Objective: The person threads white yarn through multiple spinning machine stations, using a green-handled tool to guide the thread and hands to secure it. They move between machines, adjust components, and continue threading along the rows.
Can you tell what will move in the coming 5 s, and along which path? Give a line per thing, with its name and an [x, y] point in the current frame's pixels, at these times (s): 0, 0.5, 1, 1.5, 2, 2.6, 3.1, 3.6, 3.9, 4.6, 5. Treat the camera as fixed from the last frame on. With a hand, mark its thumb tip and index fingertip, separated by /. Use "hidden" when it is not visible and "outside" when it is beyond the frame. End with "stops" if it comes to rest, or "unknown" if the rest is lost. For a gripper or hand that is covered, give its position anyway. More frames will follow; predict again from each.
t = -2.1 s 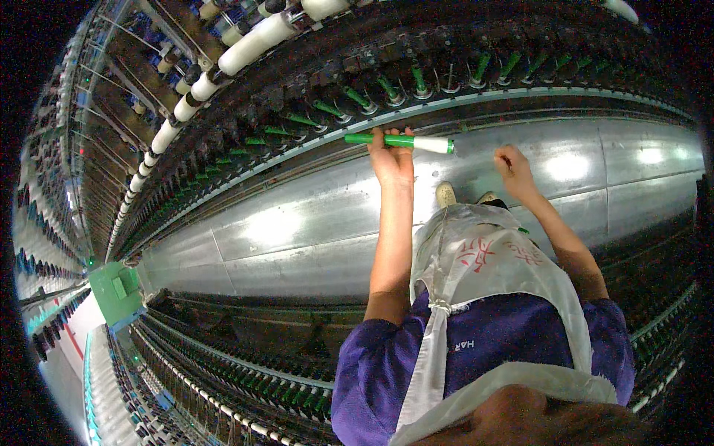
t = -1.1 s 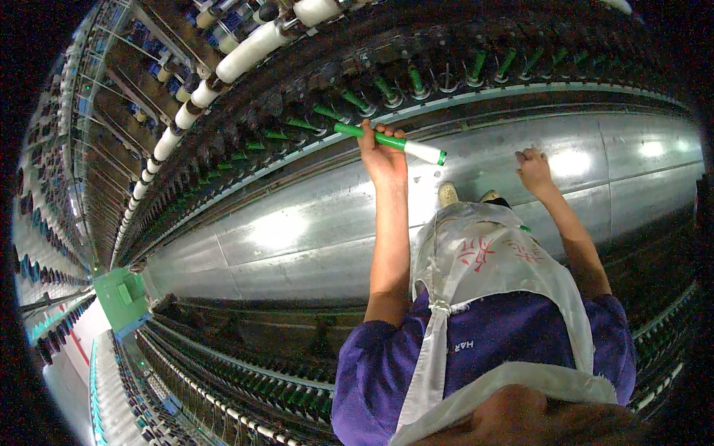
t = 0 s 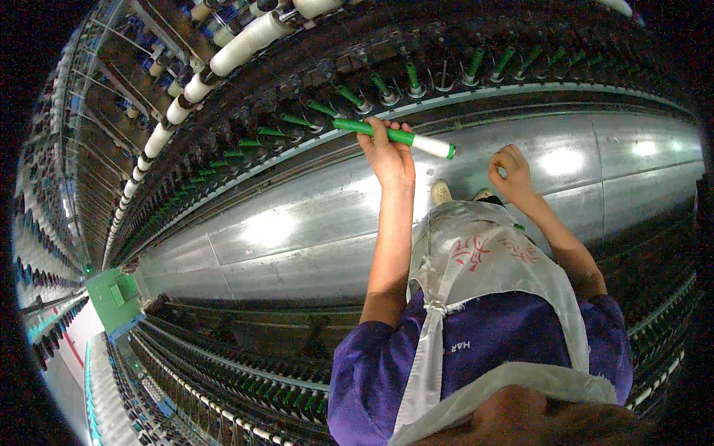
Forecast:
green bobbin with white yarn: [396, 137] [403, 140] [379, 145] [459, 178] [322, 197] [318, 188] [308, 188] [310, 176] [354, 137] [441, 72] [446, 72]
left hand: [371, 121]/[372, 121] [381, 118]/[386, 112] [347, 134]/[354, 134] [464, 170]/[466, 172] [328, 187]/[324, 189] [322, 185]/[315, 183] [304, 185]/[294, 183] [310, 172]/[296, 167] [363, 141]/[351, 124] [448, 74]/[435, 64] [455, 107]/[444, 86]
right hand: [491, 166]/[493, 163] [463, 164]/[465, 160] [510, 167]/[509, 162] [517, 99]/[518, 103] [488, 134]/[489, 127] [449, 101]/[445, 93] [450, 110]/[448, 83] [460, 106]/[457, 99] [458, 93]/[457, 88] [478, 7]/[467, 8] [466, 57]/[464, 54]

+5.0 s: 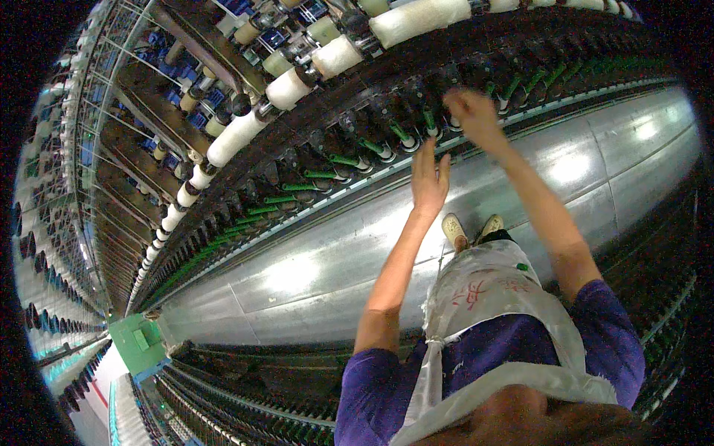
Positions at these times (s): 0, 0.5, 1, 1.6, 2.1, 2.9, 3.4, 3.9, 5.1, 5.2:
green bobbin with white yarn: [430, 120] [430, 120] [430, 120] [430, 120] [430, 120] [412, 114] [411, 180] [403, 201] [319, 257] [318, 261]
white three-section clearer roller: [418, 19] [427, 25] [425, 163] [419, 164] [383, 16] [347, 50] stops
left hand: [445, 156]/[431, 135] [453, 25]/outside [429, 172]/[441, 139] [418, 175]/[427, 144] outside [423, 105]/[400, 104] [360, 146]/[380, 142] [356, 176]/[374, 173] [311, 248]/[313, 250] [317, 250]/[314, 251]
right hand: [447, 104]/[446, 100] [428, 120]/[433, 116] [374, 5]/[390, 6] outside [572, 96]/[575, 90] [557, 236]/[555, 227] [496, 209]/[497, 207] [450, 212]/[451, 209] [449, 153]/[445, 141] [439, 151]/[434, 136]

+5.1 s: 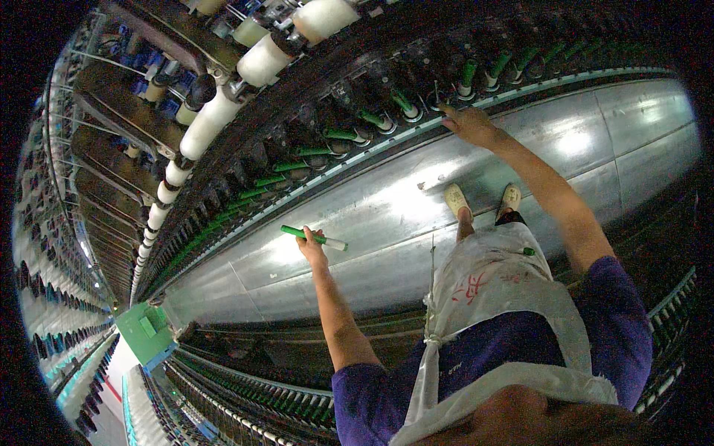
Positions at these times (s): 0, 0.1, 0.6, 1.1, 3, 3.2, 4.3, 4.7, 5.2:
green bobbin with white yarn: [314, 237] [313, 241] [315, 218] [410, 106] [454, 88] [454, 88] [454, 88] hidden hidden
white three-section clearer roller: [326, 17] [326, 17] [326, 17] [326, 17] [438, 141] [436, 142] outside hidden hidden
left hand: [305, 228]/[307, 229] [312, 230]/[309, 230] [314, 211]/[306, 206] [419, 108]/[408, 91] [434, 158]/[445, 117] [436, 162]/[443, 123] [537, 159]/[540, 132] [543, 170]/[534, 163] [665, 117]/[663, 112]
right hand: [450, 125]/[445, 111] [440, 123]/[434, 107] [463, 117]/[461, 111] [445, 80]/[445, 87] outside outside [598, 247]/[601, 240] [646, 203]/[648, 198] [620, 268]/[618, 269]

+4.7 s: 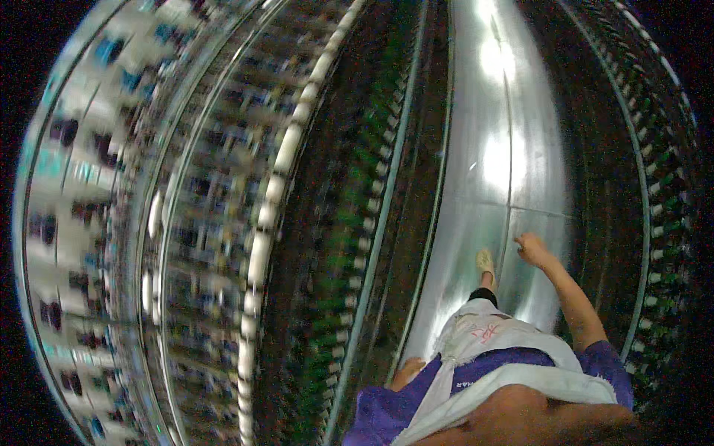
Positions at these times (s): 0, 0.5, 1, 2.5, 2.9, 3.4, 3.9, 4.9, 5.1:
left hand: [429, 356]/[424, 355] [456, 148]/[453, 144] [458, 147]/[457, 150] outside/[449, 1] outside outside outside outside outside
right hand: [524, 250]/[521, 242] [585, 287]/[585, 289] [558, 96]/[558, 99] [516, 9]/[518, 11] outside/[518, 0] outside outside outside outside

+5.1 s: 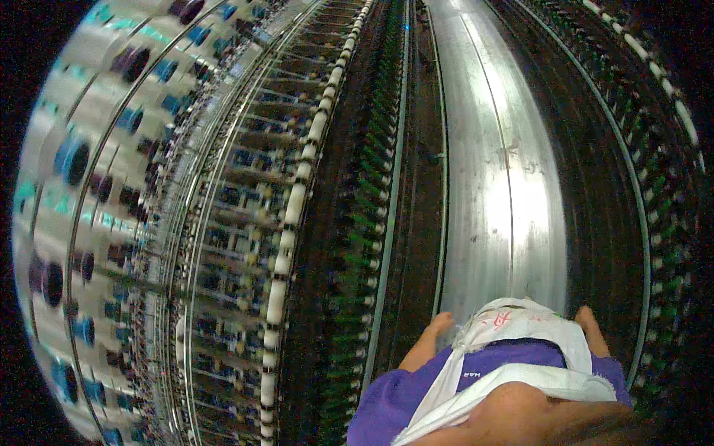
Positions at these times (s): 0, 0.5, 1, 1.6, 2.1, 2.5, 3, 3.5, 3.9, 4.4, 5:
left hand: [455, 320]/[453, 316] [448, 237]/[445, 240] [464, 98]/[462, 97] [449, 94]/[448, 97] outside [335, 11]/[333, 12] [344, 6]/[339, 6] [358, 8]/[348, 9] [366, 1]/[358, 2] [391, 8]/[387, 10] [360, 9]/[348, 12]
right hand: [578, 313]/[578, 313] [550, 181]/[549, 181] [567, 135]/[567, 138] [512, 58]/[513, 60] [487, 39]/[488, 39] outside outside stops

